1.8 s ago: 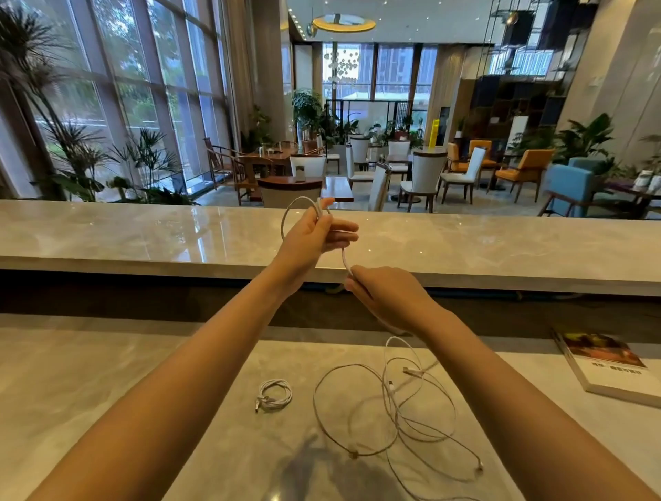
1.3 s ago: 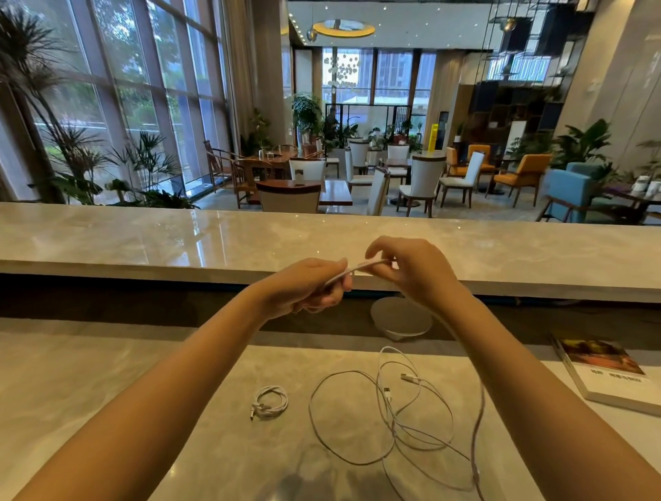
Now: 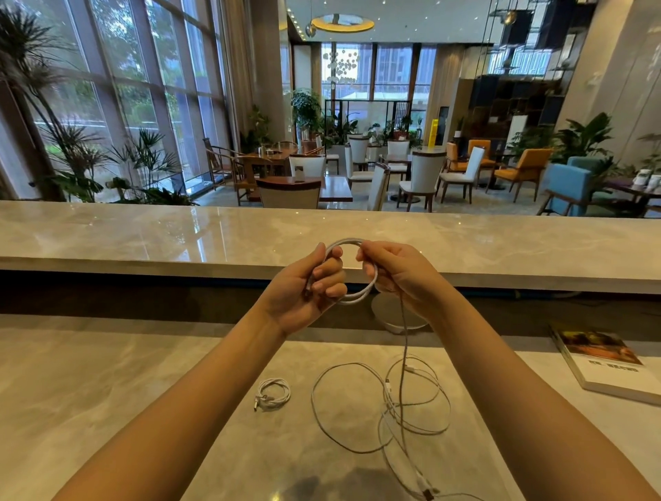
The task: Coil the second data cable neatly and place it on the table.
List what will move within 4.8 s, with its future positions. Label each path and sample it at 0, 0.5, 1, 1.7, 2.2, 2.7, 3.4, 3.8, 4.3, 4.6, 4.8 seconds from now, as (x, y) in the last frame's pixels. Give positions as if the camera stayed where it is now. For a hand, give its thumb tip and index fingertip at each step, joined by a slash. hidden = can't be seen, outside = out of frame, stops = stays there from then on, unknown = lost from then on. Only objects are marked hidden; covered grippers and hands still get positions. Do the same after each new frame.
white data cable: (348, 271) (347, 265) (345, 271) (350, 274) (347, 283) (330, 291) (334, 292) (327, 307) (316, 286) (331, 294) (333, 297)
left hand: (325, 242)/(341, 253) (315, 241)/(339, 252) (315, 238)/(325, 249) (327, 251)/(338, 263) (329, 260)/(338, 277) (303, 256)/(313, 275) (304, 266)/(307, 284) (301, 296)/(296, 299) (292, 283)/(300, 282) (310, 290)/(322, 289) (309, 289)/(320, 291)
right hand: (362, 241)/(353, 261) (372, 228)/(350, 244) (366, 271)/(361, 269) (355, 277)/(349, 274) (346, 292)/(348, 291) (367, 288)/(357, 287) (413, 278)/(403, 287) (397, 281)/(384, 291) (374, 310)/(365, 321) (363, 319)/(358, 321) (351, 320)/(338, 305)

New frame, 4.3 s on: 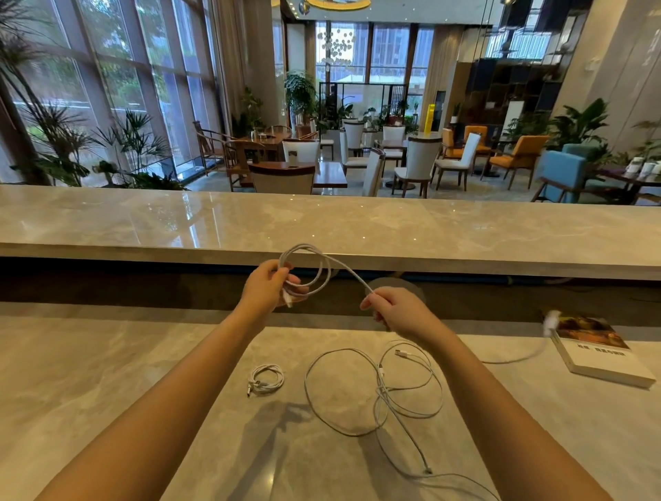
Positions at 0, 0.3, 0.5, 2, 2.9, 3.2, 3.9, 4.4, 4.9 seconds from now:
white data cable: (309, 272) (324, 280) (326, 283) (361, 277) (358, 290) (361, 296) (347, 317) stops
left hand: (284, 269)/(293, 267) (302, 276)/(315, 275) (301, 275)/(313, 277) (309, 283)/(323, 279) (294, 283)/(301, 279) (341, 270)/(367, 300) (342, 298)/(352, 297) (350, 294)/(359, 302) (334, 302)/(345, 307)
right hand: (367, 296)/(358, 307) (357, 305)/(352, 307) (344, 306)/(331, 291) (378, 270)/(378, 275) (380, 284)/(371, 287) (379, 278)/(370, 279) (358, 318)/(362, 306) (351, 298)/(355, 297) (374, 281)/(370, 288)

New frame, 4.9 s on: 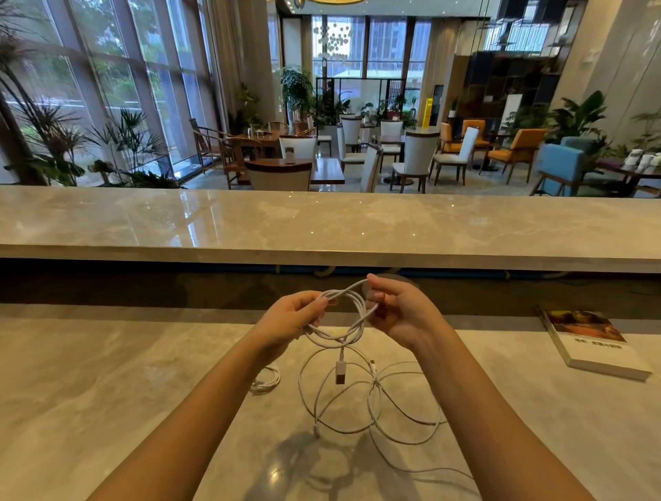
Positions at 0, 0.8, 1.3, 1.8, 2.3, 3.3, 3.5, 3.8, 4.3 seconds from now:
white data cable: (337, 318) (309, 320) (324, 310) (333, 318) (341, 307) (351, 296) (347, 297) (334, 314) (334, 322)
left hand: (326, 300)/(338, 305) (289, 290)/(304, 289) (304, 285)/(320, 283) (316, 296)/(327, 295) (300, 285)/(320, 289) (306, 320)/(300, 324) (312, 318)/(309, 326) (316, 313)/(319, 307) (311, 317)/(318, 310)
right hand: (366, 278)/(362, 285) (355, 318)/(350, 318) (334, 308)/(321, 306) (341, 310)/(339, 327) (351, 307)/(344, 312) (366, 298)/(357, 297) (364, 297)/(353, 297) (347, 313)/(337, 318) (345, 319)/(335, 321)

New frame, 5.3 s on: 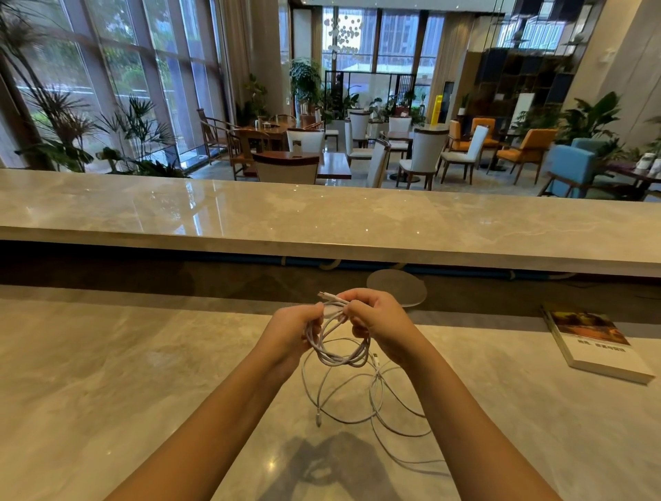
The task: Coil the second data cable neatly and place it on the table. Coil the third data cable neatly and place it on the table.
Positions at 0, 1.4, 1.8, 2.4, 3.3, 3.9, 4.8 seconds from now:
white data cable: (338, 333) (330, 347) (324, 355) (313, 343) (269, 357) (270, 364) (270, 364)
white data cable: (376, 393) (376, 393) (376, 393) (376, 393) (376, 393) (376, 393) (389, 311)
left hand: (321, 309)/(330, 320) (315, 297)/(336, 320) (307, 321)/(322, 331) (294, 333)/(311, 333) (251, 353)/(256, 341) (247, 336)/(257, 328) (335, 268)/(355, 268)
right hand: (342, 310)/(327, 306) (323, 321)/(313, 317) (324, 319)/(314, 320) (331, 316)/(319, 325) (281, 353)/(285, 349) (334, 323)/(325, 317) (392, 290)/(383, 300)

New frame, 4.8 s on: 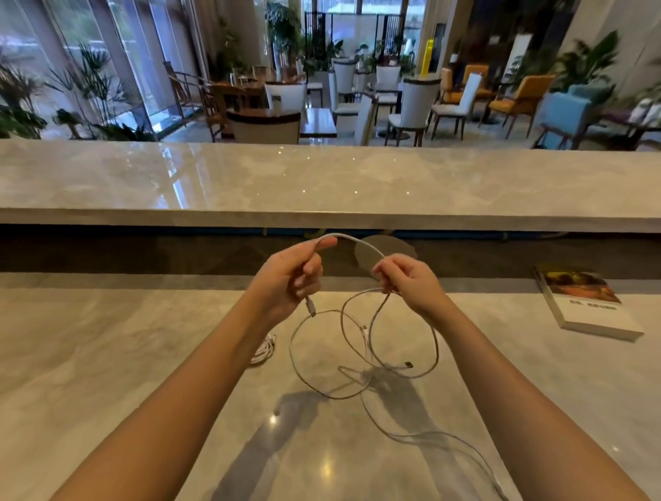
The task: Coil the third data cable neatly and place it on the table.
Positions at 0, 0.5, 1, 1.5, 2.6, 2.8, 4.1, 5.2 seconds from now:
white data cable: (377, 289) (386, 191) (351, 208) (334, 181) (301, 238) (304, 233) (309, 224) (282, 258)
left hand: (315, 243)/(338, 241) (320, 164)/(340, 147) (358, 207)/(360, 228) (294, 136)/(330, 160) (301, 196)/(303, 224) (283, 191)/(292, 211) (281, 199)/(293, 208) (263, 223)/(257, 231)
right hand: (380, 263)/(371, 274) (385, 225)/(372, 252) (346, 233)/(341, 236) (392, 182)/(380, 212) (318, 196)/(303, 219) (316, 192)/(313, 231) (323, 221)/(307, 225) (327, 263)/(326, 287)

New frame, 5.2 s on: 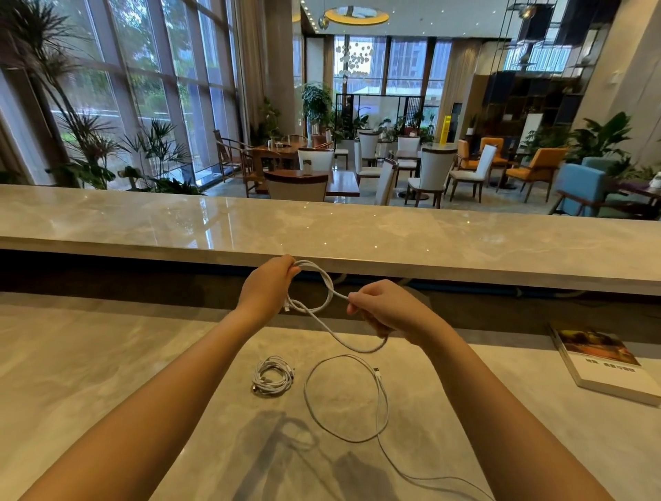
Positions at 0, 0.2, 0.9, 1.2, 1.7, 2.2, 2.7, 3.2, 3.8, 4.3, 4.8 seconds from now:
white data cable: (313, 289) (313, 290) (331, 283) (329, 281) (342, 296) (351, 292) (344, 292) (340, 296) (329, 302) (325, 303) (292, 312)
left hand: (297, 262)/(291, 269) (299, 263)/(293, 267) (309, 279)/(317, 290) (311, 273)/(315, 287) (324, 279)/(326, 289) (319, 287)/(325, 290) (312, 292)/(314, 289) (315, 275)/(329, 283) (324, 264)/(333, 271) (323, 276)/(326, 276) (281, 271)/(300, 290)
right hand: (348, 296)/(346, 316) (350, 300)/(356, 324) (351, 304)/(345, 303) (326, 300)/(325, 284) (341, 294)/(329, 302) (367, 280)/(352, 290) (364, 283)/(370, 280) (354, 300)/(339, 308) (364, 300)/(359, 306) (338, 290)/(333, 309) (363, 291)/(356, 292)

